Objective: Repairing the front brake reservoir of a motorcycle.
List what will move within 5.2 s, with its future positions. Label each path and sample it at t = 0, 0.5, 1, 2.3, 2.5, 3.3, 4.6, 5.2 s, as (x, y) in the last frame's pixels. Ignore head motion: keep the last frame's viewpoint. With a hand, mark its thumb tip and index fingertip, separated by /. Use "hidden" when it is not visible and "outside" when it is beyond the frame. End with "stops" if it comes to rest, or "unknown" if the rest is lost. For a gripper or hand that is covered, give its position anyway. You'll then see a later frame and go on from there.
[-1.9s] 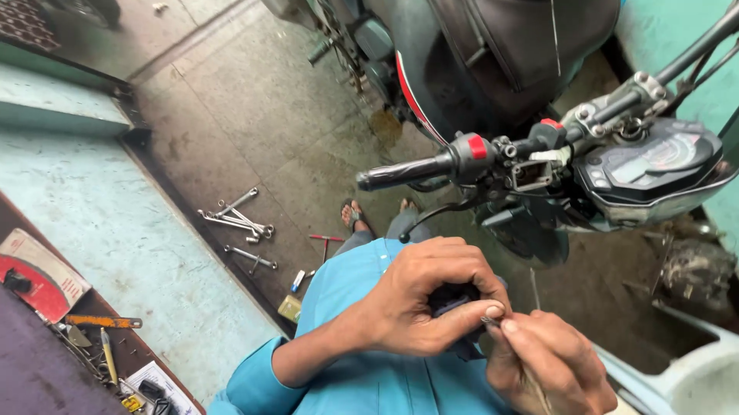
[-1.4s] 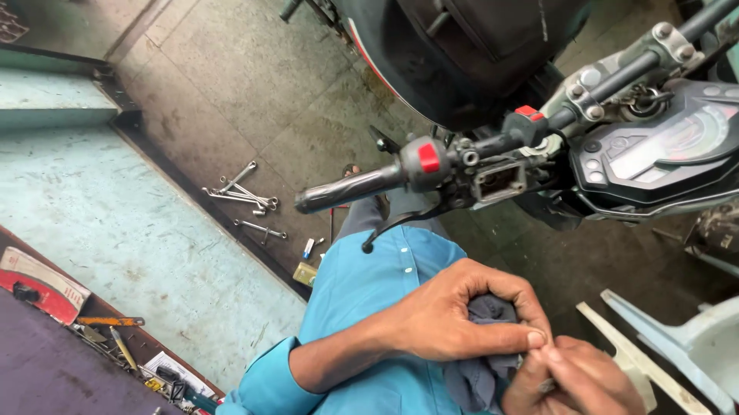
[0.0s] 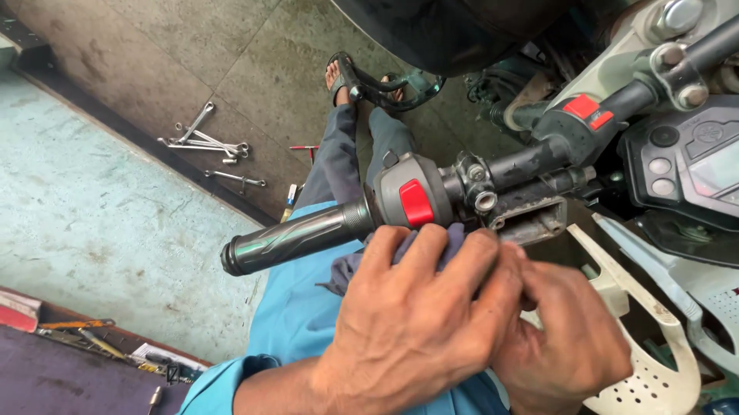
grey-purple cloth rag: (398, 254) (445, 243) (438, 217) (496, 217) (492, 211) (489, 225) (465, 228) (461, 228)
thin steel cable: (507, 261) (501, 286) (503, 275) hidden hidden (547, 317) (558, 276) (550, 272)
left hand: (492, 290)/(504, 242) (482, 312)/(494, 286) (507, 281)/(488, 272) (544, 315)/(525, 289) (545, 294)/(511, 275) (560, 352)/(530, 320) (526, 294)/(492, 285) (524, 293)/(491, 284)
right hand: (518, 246)/(524, 261) (498, 296)/(505, 280) (499, 296)/(505, 290) (507, 311)/(524, 305) (491, 306)/(500, 296) (540, 317)/(565, 290) (554, 225)/(569, 230) (550, 220)/(562, 222)

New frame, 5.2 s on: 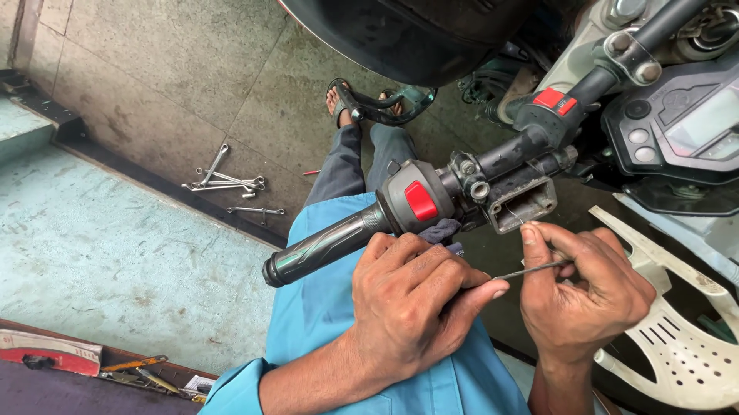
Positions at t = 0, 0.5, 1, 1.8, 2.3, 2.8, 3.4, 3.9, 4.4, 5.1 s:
grey-purple cloth rag: (441, 235) (441, 235) (442, 231) (442, 235) (441, 233) (442, 235) (442, 235) (444, 231) (440, 226) (431, 224)
thin steel cable: (531, 270) (532, 270) (533, 267) (535, 261) (533, 260) (528, 261) (528, 260) (528, 258) (523, 250) (522, 259)
left hand: (506, 291)/(474, 285) (506, 290)/(474, 284) (506, 291)/(474, 285) (505, 283)/(471, 281) (502, 277)/(470, 278) (505, 279)/(469, 279) (505, 277)/(468, 279) (507, 276)/(473, 273) (502, 271)/(469, 270) (500, 271)/(471, 264)
right hand: (528, 221)/(540, 222) (530, 222)/(543, 222) (532, 219)/(542, 222) (516, 220)/(525, 209) (518, 209)/(529, 205) (512, 208)/(524, 202) (511, 210)/(524, 201) (516, 204)/(524, 197) (512, 198)/(517, 193) (506, 199)/(517, 196)

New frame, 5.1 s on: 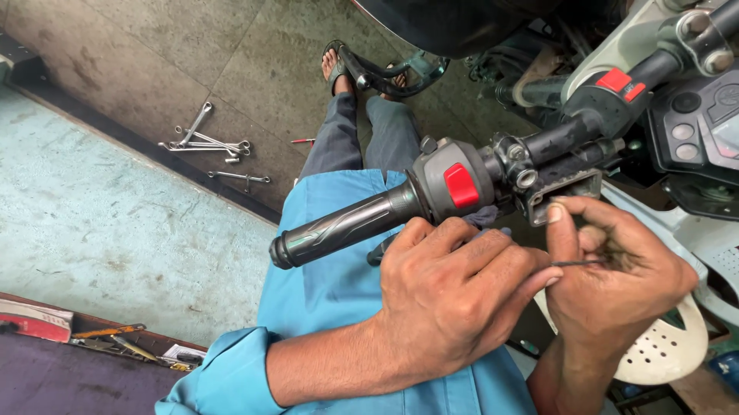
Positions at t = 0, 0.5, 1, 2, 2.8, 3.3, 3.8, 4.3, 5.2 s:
grey-purple cloth rag: (482, 219) (487, 226) (483, 225) (482, 224) (484, 223) (481, 224) (483, 217) (492, 291) (339, 277)
thin steel cable: (575, 264) (578, 260) (576, 256) (573, 257) (586, 247) (582, 247) (602, 235) (598, 228) (611, 248)
left hand: (556, 275)/(525, 266) (558, 273)/(521, 274) (556, 274)/(514, 277) (547, 275)/(513, 276) (548, 269)/(517, 273) (540, 269)/(523, 268) (557, 285)/(523, 266) (546, 297)/(534, 240) (469, 258)/(449, 159)
right hand: (555, 200)/(569, 197) (557, 204)/(569, 200) (553, 199)/(564, 195) (554, 200)/(567, 200) (557, 197)/(574, 189) (552, 195)/(567, 192) (583, 221)/(598, 214) (600, 235)/(610, 227) (592, 223)/(602, 213)

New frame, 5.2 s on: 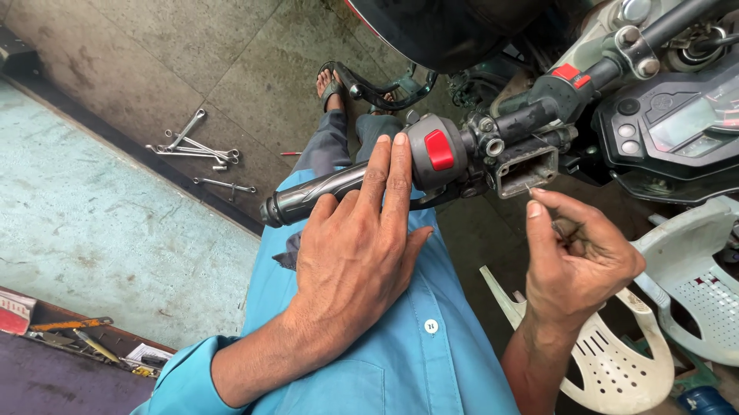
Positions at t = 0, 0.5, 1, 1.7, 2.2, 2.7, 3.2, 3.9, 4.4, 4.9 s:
grey-purple cloth rag: (293, 250) (299, 249) (300, 247) (403, 306) outside (695, 241) (583, 205) (643, 204) (639, 199) (636, 196)
thin steel cable: (554, 225) (550, 212) (548, 210) (420, 321) outside outside outside hidden hidden outside
left hand: (421, 235)/(393, 137) (417, 227)/(399, 138) (416, 226)/(406, 142) (448, 297)/(444, 197) (332, 372)/(378, 309) outside outside/(240, 394) (284, 408)/(270, 393) outside outside
right hand: (537, 203)/(545, 192) (529, 189)/(534, 180) (528, 188)/(531, 183) (564, 357)/(564, 342) outside (672, 234)/(669, 197) (583, 241)/(571, 202) (626, 223)/(648, 179) unknown

